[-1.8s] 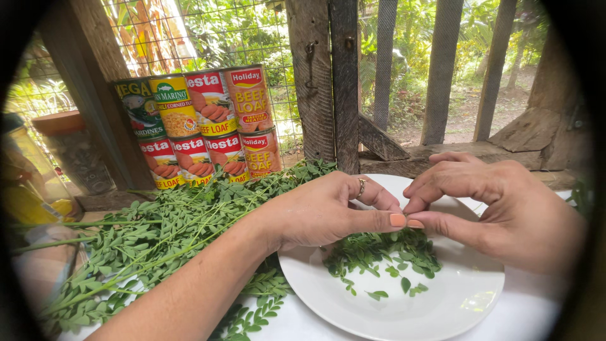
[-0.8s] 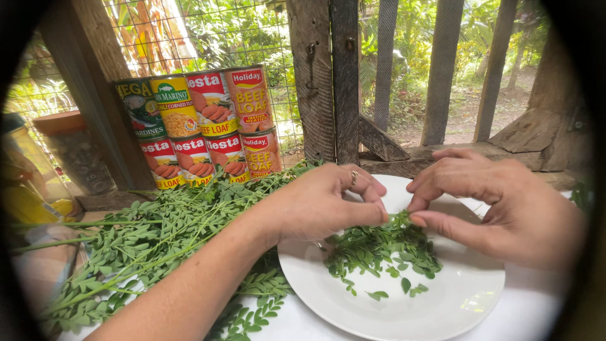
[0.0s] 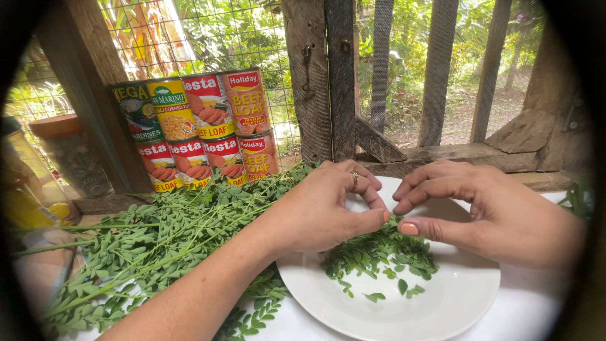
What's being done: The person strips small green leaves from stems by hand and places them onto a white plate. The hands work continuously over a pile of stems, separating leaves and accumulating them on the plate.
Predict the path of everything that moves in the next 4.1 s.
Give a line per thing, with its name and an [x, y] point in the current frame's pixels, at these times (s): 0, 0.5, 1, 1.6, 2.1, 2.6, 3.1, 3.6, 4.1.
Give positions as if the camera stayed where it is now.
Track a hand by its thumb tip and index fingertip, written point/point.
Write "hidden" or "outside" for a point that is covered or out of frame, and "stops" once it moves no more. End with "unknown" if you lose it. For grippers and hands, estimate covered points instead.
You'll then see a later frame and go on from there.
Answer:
left hand: [382, 221]/[372, 217] [389, 219]/[381, 211] [372, 216]/[364, 210] [375, 220]/[367, 212] [377, 225]/[368, 215] [378, 226]/[372, 217] [379, 225]/[369, 221] [382, 230]/[370, 225] [391, 223]/[381, 214]
right hand: [408, 235]/[401, 218] [410, 220]/[397, 208] [421, 209]/[412, 201] [420, 209]/[412, 202] [413, 215]/[406, 203] [415, 227]/[405, 217] [420, 219]/[411, 206] [424, 230]/[428, 220] [435, 212]/[416, 196]

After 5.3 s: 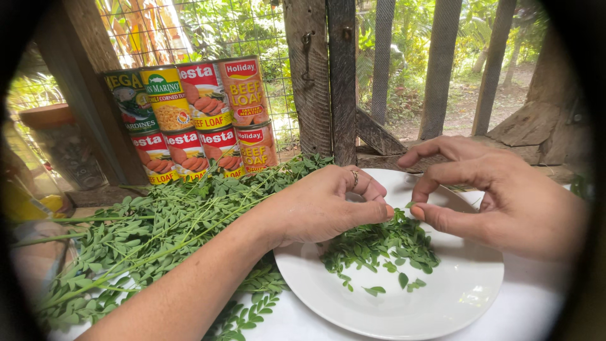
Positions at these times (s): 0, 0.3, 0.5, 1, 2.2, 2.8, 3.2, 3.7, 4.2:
left hand: [391, 216]/[380, 214] [393, 210]/[380, 210] [386, 246]/[367, 211] [364, 190]/[362, 189] [397, 221]/[390, 214] [387, 218]/[378, 211] [391, 221]/[381, 214] [386, 224]/[379, 217] [378, 223]/[365, 219]
right hand: [425, 221]/[423, 214] [424, 225]/[416, 216] [423, 222]/[405, 202] [421, 216]/[407, 203] [411, 222]/[400, 207] [421, 214]/[413, 198] [413, 217]/[405, 208] [415, 230]/[403, 219] [424, 222]/[416, 211]

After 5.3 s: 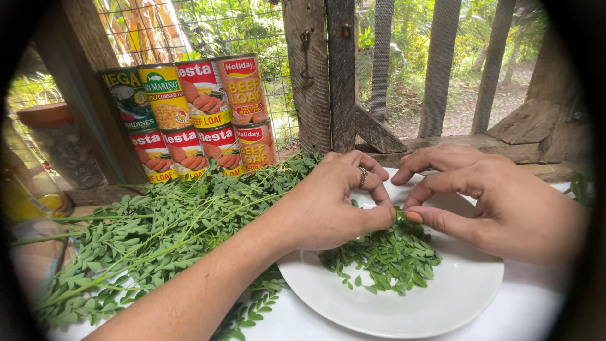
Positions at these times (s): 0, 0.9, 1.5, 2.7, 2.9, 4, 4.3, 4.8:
small green leaf cluster: [399, 216] [404, 223] [407, 214] [405, 230] [402, 227] [396, 224] [399, 226] [396, 221]
left hand: [385, 219]/[381, 213] [395, 228]/[386, 217] [402, 212]/[394, 208] [405, 237]/[400, 227] [394, 240]/[392, 226] [382, 247]/[378, 234] [388, 242]/[386, 232] [381, 227]/[374, 225]
right hand: [419, 224]/[408, 214] [421, 231]/[413, 220] [430, 217]/[421, 204] [422, 246]/[413, 229] [425, 236]/[416, 225] [417, 250]/[409, 233] [423, 239]/[412, 225] [421, 238]/[412, 222]

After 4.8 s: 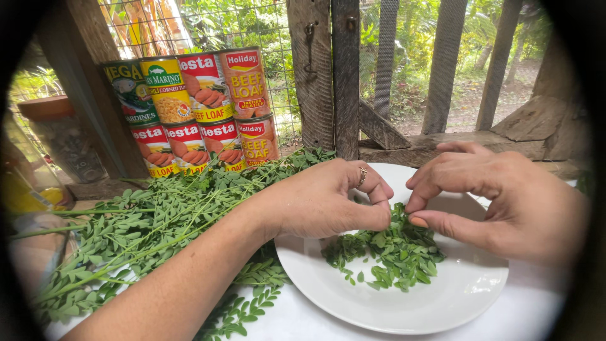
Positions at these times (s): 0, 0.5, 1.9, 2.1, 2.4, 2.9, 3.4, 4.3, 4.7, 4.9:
left hand: [383, 220]/[376, 218] [394, 207]/[377, 210] [371, 230]/[377, 223] [375, 249]/[382, 232] [381, 240]/[372, 228] [388, 238]/[380, 225] [397, 236]/[385, 225] [394, 238]/[392, 228] [392, 232]/[383, 223] [392, 238]/[387, 220]
right hand: [423, 232]/[414, 215] [416, 236]/[407, 223] [429, 209]/[411, 201] [435, 210]/[418, 210] [420, 230]/[407, 218] [420, 234]/[413, 223] [421, 232]/[411, 222] [422, 231]/[414, 222] [423, 231]/[415, 219] [427, 215]/[411, 206]

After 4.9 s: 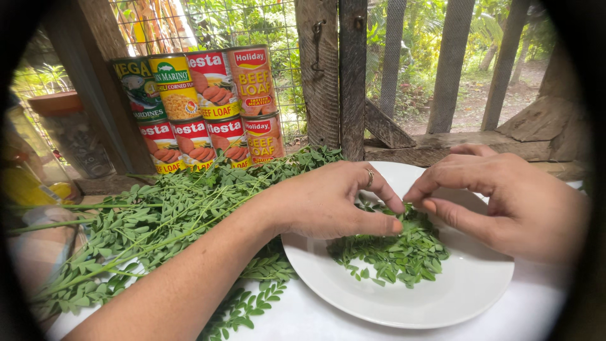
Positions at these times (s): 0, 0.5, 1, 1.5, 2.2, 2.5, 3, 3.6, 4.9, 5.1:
small green leaf cluster: [408, 214] [408, 214] [408, 214] [412, 216] [415, 221] [416, 223] [418, 226] [414, 214] hidden hidden
leafy moringa sprig: hidden hidden hidden hidden hidden hidden hidden hidden [285, 162] [301, 141]
left hand: [398, 234]/[392, 217] [387, 215]/[370, 203] [393, 246]/[386, 238] [402, 221]/[398, 215] [390, 259]/[378, 247] [390, 255]/[379, 245] [416, 234]/[413, 237] [405, 219]/[405, 219] [260, 183]/[252, 174] [266, 156]/[263, 156]
right hand: [433, 212]/[417, 203] [431, 205]/[416, 195] [425, 218]/[419, 205] [424, 236]/[411, 212] [434, 204]/[415, 193] [428, 212]/[412, 203] [428, 243]/[414, 218] [432, 213]/[421, 207] [328, 156]/[317, 145] [302, 120]/[292, 103]

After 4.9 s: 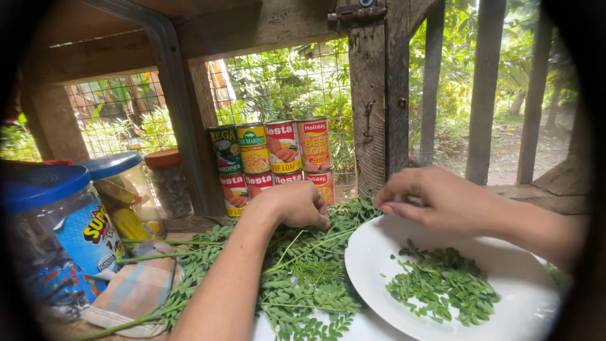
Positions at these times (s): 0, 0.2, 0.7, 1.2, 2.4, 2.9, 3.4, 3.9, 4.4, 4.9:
leafy moringa sprig: [352, 214] [366, 199] [372, 211] [402, 203] [427, 217] [415, 248] [411, 246] [407, 244] [404, 244] [394, 238]
left hand: [326, 229]/[318, 221] [333, 208]/[328, 208] [347, 211]/[338, 210] [329, 221]/[323, 218] [418, 183]/[428, 190] [437, 208]/[443, 225] [434, 215]/[442, 226] [429, 218]/[432, 214] [430, 222]/[430, 214] [417, 212]/[416, 207]
right hand: [387, 211]/[376, 202] [369, 185]/[359, 171] [354, 204]/[347, 196] [395, 194]/[390, 188] [444, 204]/[428, 186] [454, 224]/[439, 210] [456, 229]/[442, 215] [452, 231]/[438, 219] [451, 231]/[443, 227] [464, 223]/[459, 212]

